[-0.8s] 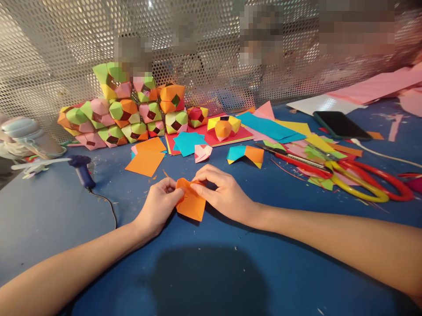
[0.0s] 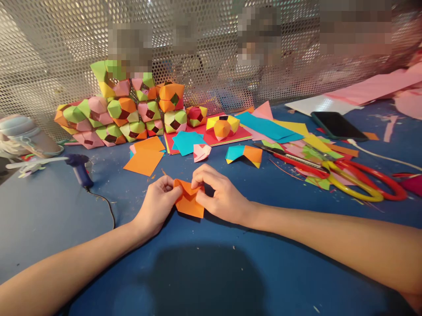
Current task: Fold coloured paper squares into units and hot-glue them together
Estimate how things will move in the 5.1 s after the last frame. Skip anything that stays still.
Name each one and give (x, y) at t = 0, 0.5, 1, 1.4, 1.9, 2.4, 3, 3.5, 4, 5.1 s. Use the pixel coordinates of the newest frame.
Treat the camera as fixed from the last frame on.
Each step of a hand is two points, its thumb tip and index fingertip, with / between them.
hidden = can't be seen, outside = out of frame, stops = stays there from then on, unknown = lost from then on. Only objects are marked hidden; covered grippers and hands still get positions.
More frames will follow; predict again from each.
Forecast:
orange folded paper square: (190, 199) (190, 202) (191, 201) (191, 200) (194, 202) (196, 202) (193, 198) (191, 193) (191, 191) (195, 201)
left hand: (183, 189)/(178, 192) (183, 188)/(177, 192) (184, 191)/(177, 194) (185, 189)/(177, 194) (185, 191)/(179, 196) (190, 190)/(183, 196) (188, 187)/(180, 192) (187, 185)/(191, 185) (188, 186)/(192, 183) (192, 190)/(192, 200)
right hand: (201, 190)/(198, 193) (190, 188)/(189, 184) (200, 186)/(198, 190) (196, 168)/(194, 175) (189, 186)/(190, 190) (191, 186)/(195, 193) (192, 183)/(194, 190) (192, 180)/(194, 190) (193, 179)/(193, 187) (191, 184)/(191, 188)

